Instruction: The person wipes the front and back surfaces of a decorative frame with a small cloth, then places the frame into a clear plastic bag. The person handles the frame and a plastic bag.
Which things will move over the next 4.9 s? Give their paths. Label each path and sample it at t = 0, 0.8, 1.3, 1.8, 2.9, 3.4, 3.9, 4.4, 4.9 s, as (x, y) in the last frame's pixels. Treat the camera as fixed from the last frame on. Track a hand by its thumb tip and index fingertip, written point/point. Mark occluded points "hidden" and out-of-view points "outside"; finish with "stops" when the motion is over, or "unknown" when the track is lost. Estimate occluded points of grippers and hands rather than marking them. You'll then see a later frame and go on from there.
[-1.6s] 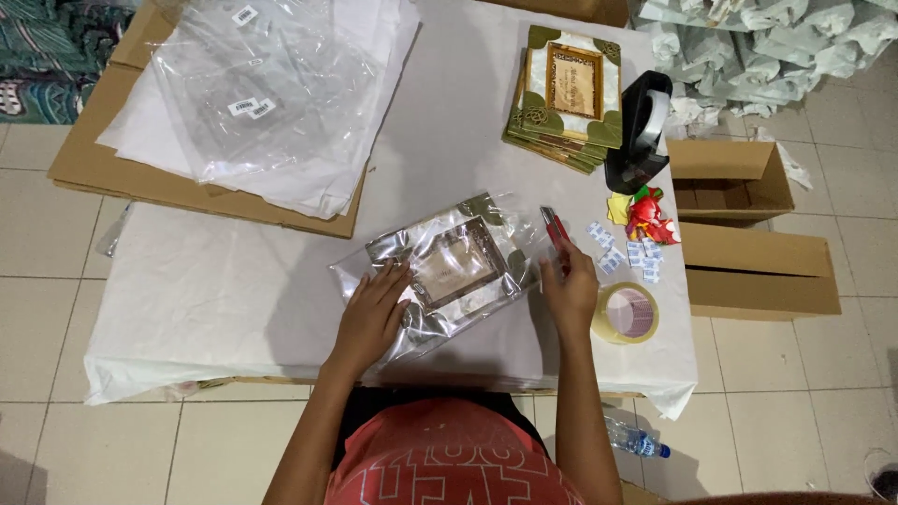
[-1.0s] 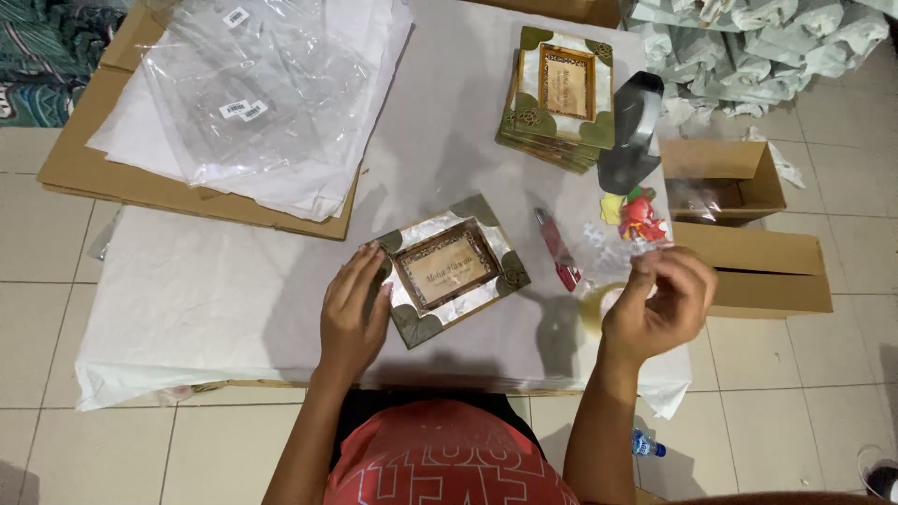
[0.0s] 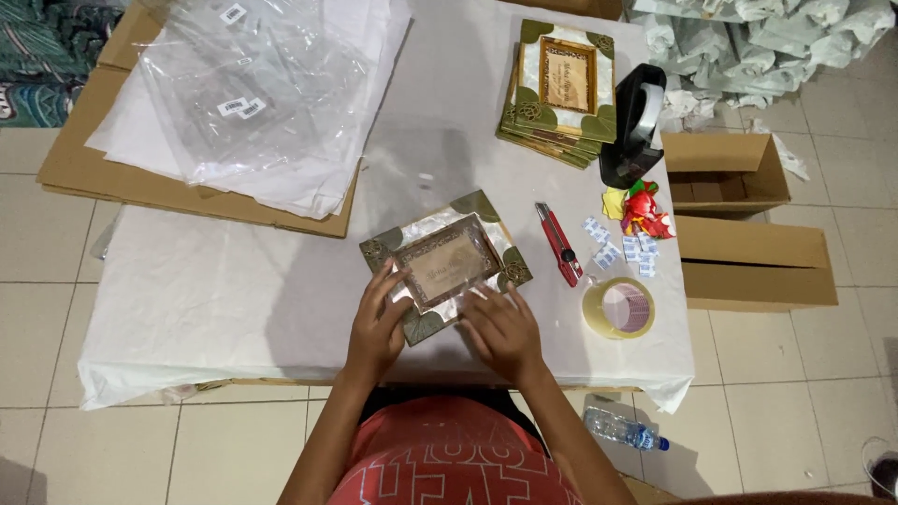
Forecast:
decorative photo frame with green corners: (445, 264) (445, 262) (445, 261) (446, 261) (457, 235) (533, 302) (505, 377) (475, 347) (477, 335)
clear plastic bag: (428, 210) (410, 204) (410, 202) (414, 197) (423, 189) (416, 200) (423, 197) (427, 194) (419, 193)
left hand: (400, 298)/(415, 302) (395, 300)/(426, 291) (409, 300)/(431, 301) (380, 283)/(394, 249) (388, 276)/(388, 244) (386, 271)/(383, 240) (400, 271)/(401, 240) (402, 281)/(409, 250) (391, 291)/(392, 288)
right hand: (459, 318)/(459, 307) (478, 281)/(488, 267) (479, 278)/(491, 258) (510, 309)/(524, 286) (471, 283)/(489, 269) (587, 348)/(584, 324) (528, 348)/(516, 332) (512, 325)/(506, 312) (516, 318)/(514, 308)

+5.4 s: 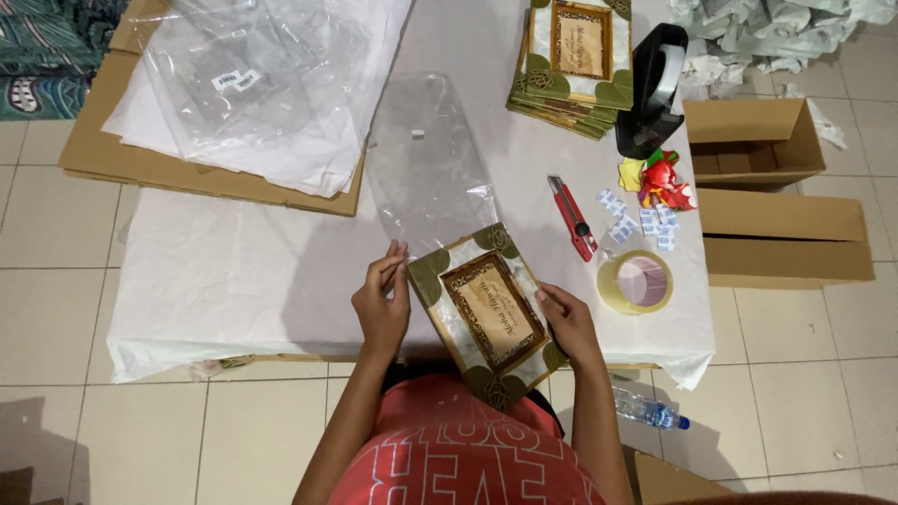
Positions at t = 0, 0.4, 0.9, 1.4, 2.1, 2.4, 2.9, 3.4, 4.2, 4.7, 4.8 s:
decorative photo frame with green corners: (492, 313) (494, 309) (477, 306) (461, 319) (465, 321) (467, 323) (461, 321) (469, 330) (482, 283) stops
clear plastic bag: (429, 168) (433, 168) (434, 163) (441, 175) (454, 189) (454, 196) (459, 193) (465, 196) (402, 143) (449, 127) (446, 129)
left hand: (402, 267)/(405, 259) (411, 276)/(417, 267) (402, 253)/(398, 244) (397, 254)/(407, 252) (404, 270)/(408, 266) (405, 286)/(414, 279) (406, 264)/(413, 258) (415, 281)/(424, 280) (477, 246)/(469, 218) (473, 263)/(483, 241) (465, 252)/(466, 236)
right hand: (535, 290)/(533, 283) (539, 288)/(535, 281) (524, 292)/(523, 282) (538, 259)/(534, 249) (516, 270)/(516, 259) (519, 278)/(520, 270) (514, 288)/(515, 279) (516, 286)/(513, 277) (503, 245)/(499, 217) (548, 248)/(528, 239) (551, 251)/(531, 243)

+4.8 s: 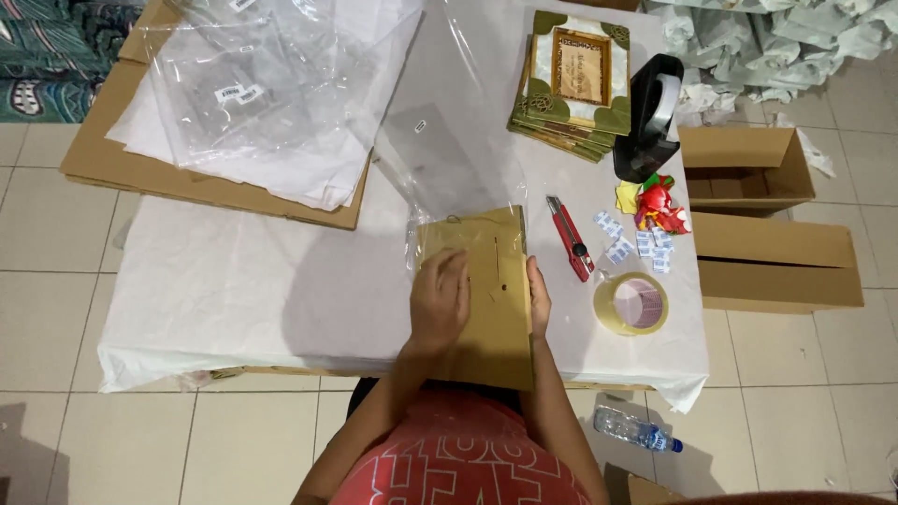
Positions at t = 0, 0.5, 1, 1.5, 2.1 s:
left hand: (464, 269)/(466, 253) (469, 234)/(475, 222) (474, 234)/(470, 223) (471, 241)/(476, 223) (442, 277)/(447, 251)
right hand: (548, 270)/(529, 262) (540, 272)/(519, 266) (494, 293)/(491, 256) (491, 293)/(489, 256) (498, 281)/(492, 257)

